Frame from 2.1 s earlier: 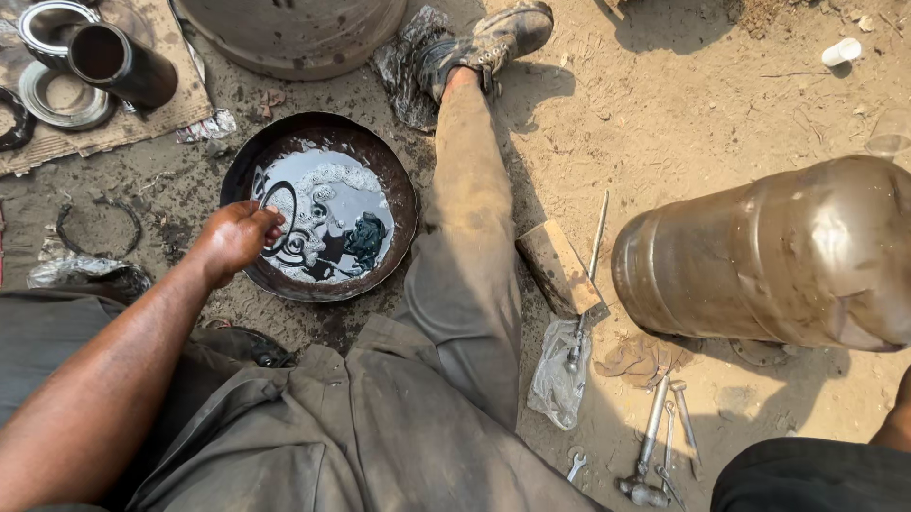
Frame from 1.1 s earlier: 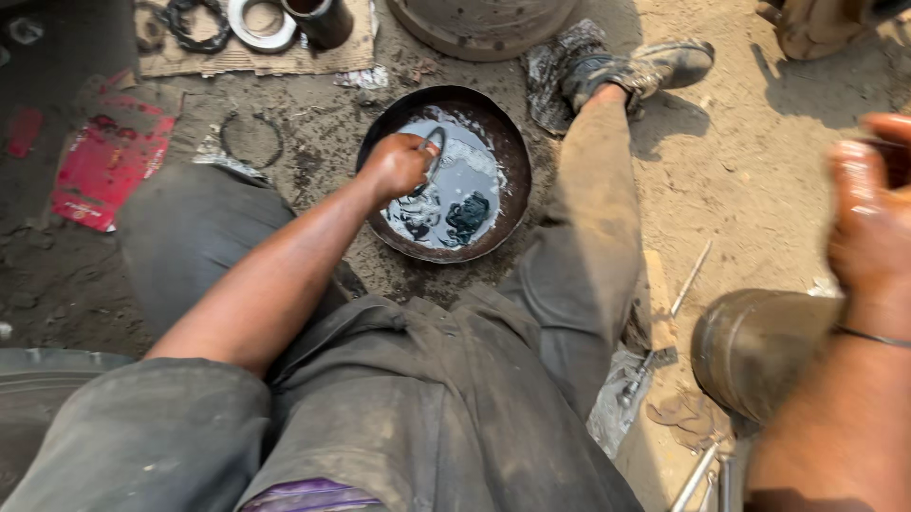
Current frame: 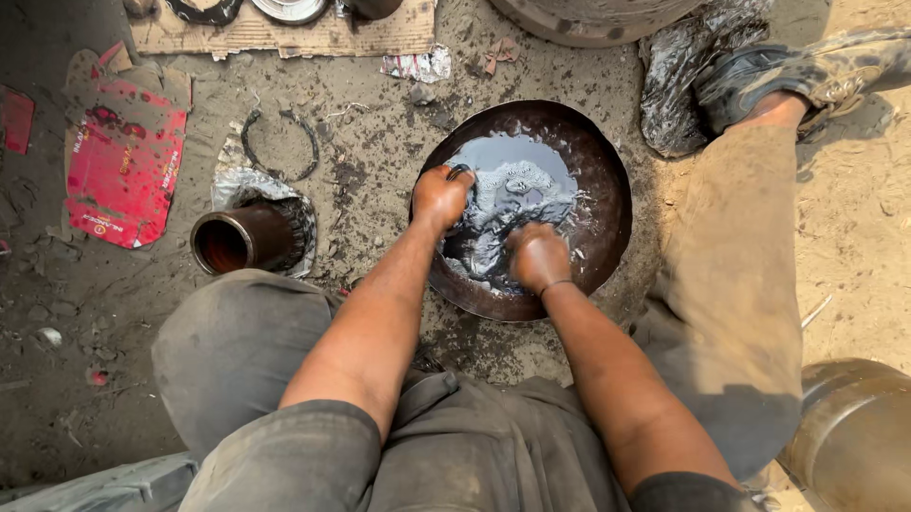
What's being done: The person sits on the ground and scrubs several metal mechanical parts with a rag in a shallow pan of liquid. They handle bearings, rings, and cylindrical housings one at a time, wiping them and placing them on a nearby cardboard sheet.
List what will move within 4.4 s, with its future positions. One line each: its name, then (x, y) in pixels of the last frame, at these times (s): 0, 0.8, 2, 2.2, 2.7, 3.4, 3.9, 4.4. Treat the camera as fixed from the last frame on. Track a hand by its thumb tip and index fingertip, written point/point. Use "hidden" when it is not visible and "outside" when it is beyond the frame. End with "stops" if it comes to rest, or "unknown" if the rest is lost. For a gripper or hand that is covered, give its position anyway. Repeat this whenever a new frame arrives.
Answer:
thin metal ring: (458, 182) (467, 263) (492, 224) (500, 235) (513, 266) (524, 276) (507, 283) (506, 269)
dark teal rag: (515, 242) (491, 260) (535, 232) (513, 257) (500, 260) stops
left hand: (466, 176)/(451, 173) (492, 211)/(502, 221) (500, 219)/(489, 204) (503, 234)/(492, 220) (503, 270)/(497, 245) (483, 278)/(474, 243) (510, 260)/(490, 255) (511, 248)/(499, 254)
right hand: (520, 248)/(519, 242) (469, 287)/(467, 261) (520, 258)/(530, 239) (516, 262)/(527, 233) (536, 255)/(534, 244) (520, 284)/(529, 285) (500, 291)/(501, 293) (495, 302)/(499, 297)

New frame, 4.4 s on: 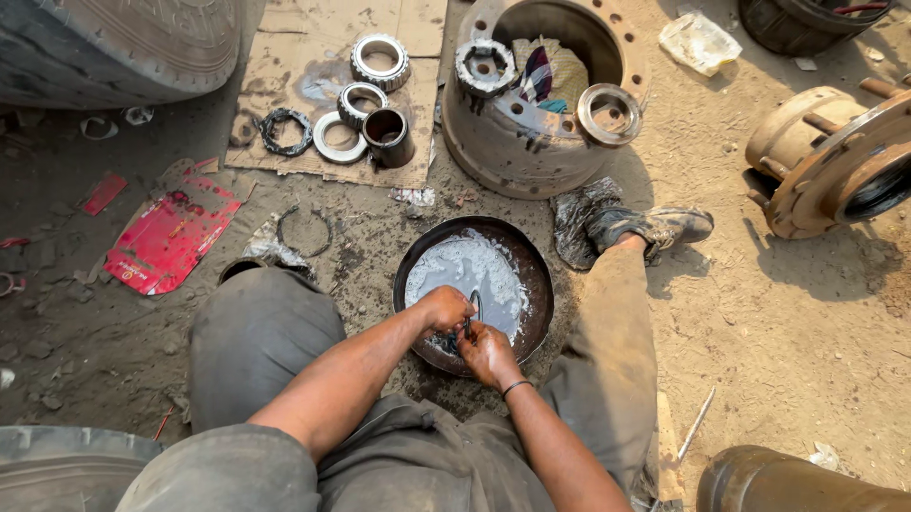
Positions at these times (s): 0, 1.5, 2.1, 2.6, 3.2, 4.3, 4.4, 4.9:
thin metal ring: (473, 310) (499, 44) (497, 55) stops
thick steel spacer ring: (609, 114) (609, 114) (617, 103) (572, 183) (470, 279) (486, 289) (491, 288) (486, 278)
dark teal rag: (450, 338) (450, 338) (450, 338) (450, 338) (466, 332) (488, 316) (485, 315) (492, 273)
left hand: (475, 309)/(466, 316) (464, 54)/(453, 56) (507, 269)/(504, 276) (497, 215)/(499, 237) (471, 246)/(470, 266) (493, 248)/(501, 274) (492, 245)/(500, 272) (502, 247)/(495, 274)
right hand: (462, 338)/(465, 338) (482, 294)/(481, 292) (597, 134)/(609, 117) (595, 172)/(584, 178) (482, 305)/(495, 290) (513, 265)/(510, 273) (515, 277)/(508, 283) (495, 273)/(509, 240)

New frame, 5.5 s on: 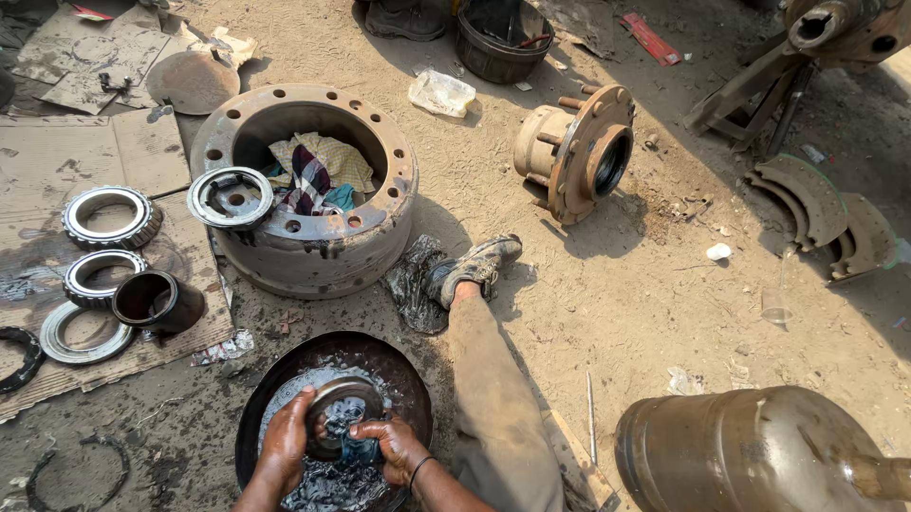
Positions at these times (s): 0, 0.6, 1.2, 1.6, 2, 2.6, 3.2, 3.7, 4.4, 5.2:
thick steel spacer ring: (343, 417) (323, 443) (305, 464) (309, 458) (311, 460) (318, 443) (342, 428) (332, 412) (307, 414) (310, 408)
dark teal rag: (359, 447) (328, 442) (328, 454) (363, 407) (314, 448) (330, 423) (340, 466) (344, 413) (326, 496) (341, 436)
left hand: (302, 392)/(323, 399) (306, 408)/(325, 419) (270, 434)/(285, 461) (290, 421)/(303, 443) (292, 422)/(313, 429) (309, 399)/(324, 418) (331, 411)/(337, 439) (324, 412)/(326, 443) (294, 407)/(298, 437) (288, 419)/(296, 436)
right hand: (352, 426)/(352, 426) (313, 483)/(325, 444) (362, 452)/(359, 444) (357, 453)/(353, 422) (313, 454)/(322, 443) (340, 445)/(335, 384) (334, 427)/(330, 431) (325, 427)/(341, 405) (318, 465)/(312, 472) (315, 461)/(336, 451)

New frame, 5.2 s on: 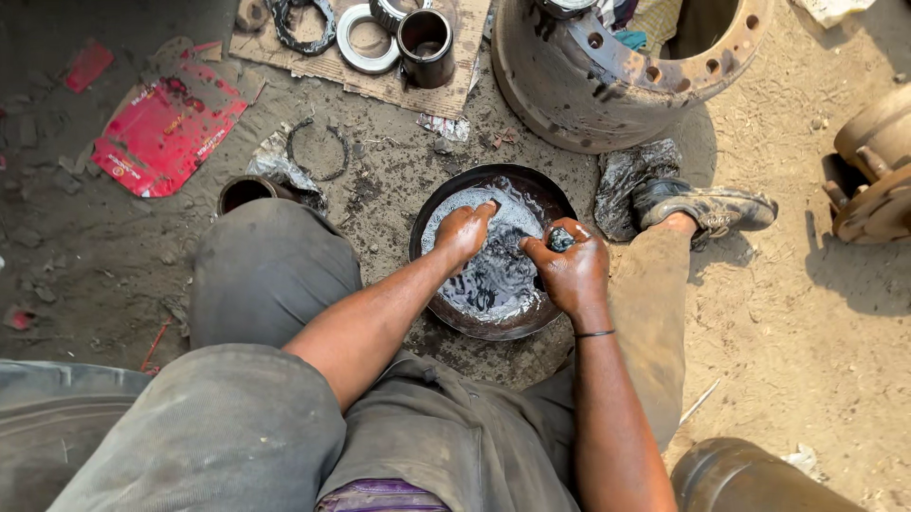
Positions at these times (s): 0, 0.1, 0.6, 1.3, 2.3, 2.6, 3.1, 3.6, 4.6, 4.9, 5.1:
thick steel spacer ring: (488, 210) (488, 210) (484, 210) (610, 129) (622, 38) stops
dark teal rag: (561, 239) (564, 236) (581, 230) (500, 259) (503, 251) (493, 240) (485, 291) stops
left hand: (491, 202)/(481, 220) (490, 205)/(482, 221) (484, 209)/(475, 222) (622, 150)/(612, 140) (586, 139)/(593, 108) (507, 165)/(501, 125) (388, 106)/(376, 76) (277, 103)/(270, 100) (275, 26)/(276, 25) (227, 62)/(230, 59) (225, 70)/(218, 67)
right hand: (525, 242)/(542, 248) (535, 239)/(547, 241) (553, 240)/(561, 240) (487, 266)/(503, 251) (499, 259)/(522, 240) (503, 254)/(516, 239) (507, 276)/(518, 255) (482, 324)/(490, 303) (468, 334)/(483, 310) (516, 295)/(527, 272) (577, 263)/(582, 250)

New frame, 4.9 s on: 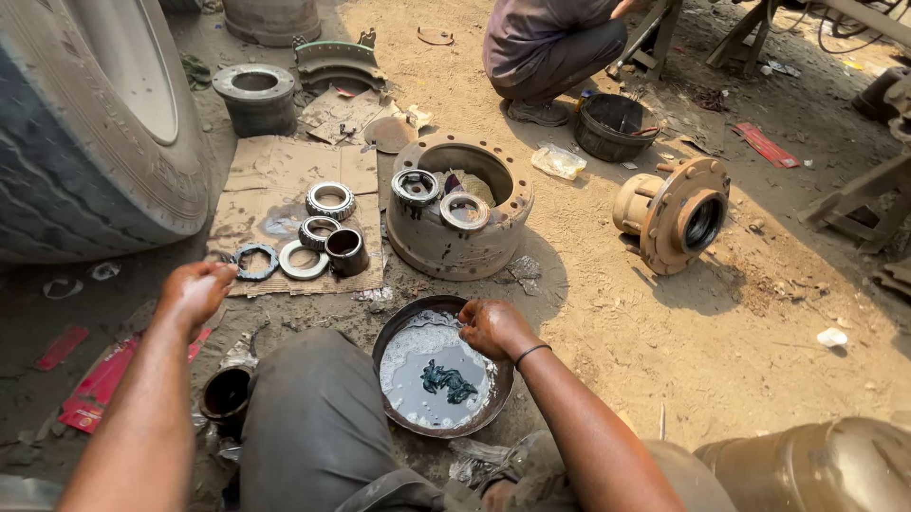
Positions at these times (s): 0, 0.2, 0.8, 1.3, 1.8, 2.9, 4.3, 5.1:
dark teal rag: (447, 381) (447, 381) (447, 381) (447, 381) (447, 381) (447, 381) (467, 332) (455, 297)
dark brown metal sleeve: (231, 397) (231, 397) (231, 397) (231, 397) (231, 397) (235, 330) (412, 365) (432, 359)
left hand: (237, 269)/(235, 271) (231, 279)/(222, 283) (370, 274)/(362, 269) (368, 253)/(358, 253) (282, 285)/(272, 290) (250, 291)/(238, 306) (432, 299)/(416, 323) (436, 296)/(432, 311)
right hand: (465, 335)/(467, 323) (494, 307)/(495, 303) (541, 313)/(546, 312) (540, 277)/(541, 269) (513, 288)/(514, 280) (469, 355)/(471, 349) (457, 368)/(447, 346) (461, 310)/(459, 303)

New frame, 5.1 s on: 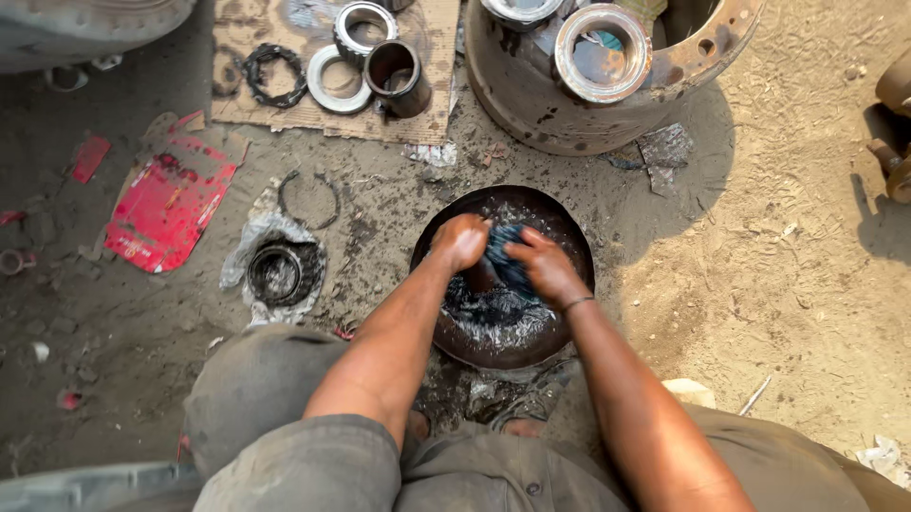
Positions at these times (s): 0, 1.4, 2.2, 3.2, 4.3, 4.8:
dark teal rag: (507, 253) (534, 351) (551, 398) (557, 436) (525, 470) (450, 413)
dark brown metal sleeve: (480, 267) (504, 448) (519, 415) (526, 422) (497, 380) (493, 345)
left hand: (487, 219)/(480, 231) (529, 262)/(505, 294) (533, 261)/(498, 286) (539, 271)/(513, 285) (463, 211)/(481, 200) (495, 220)/(510, 233)
right hand: (518, 250)/(519, 232) (534, 292)/(543, 254) (555, 262)/(536, 261) (562, 267)/(552, 254) (585, 288)/(499, 317) (495, 289)/(512, 311)

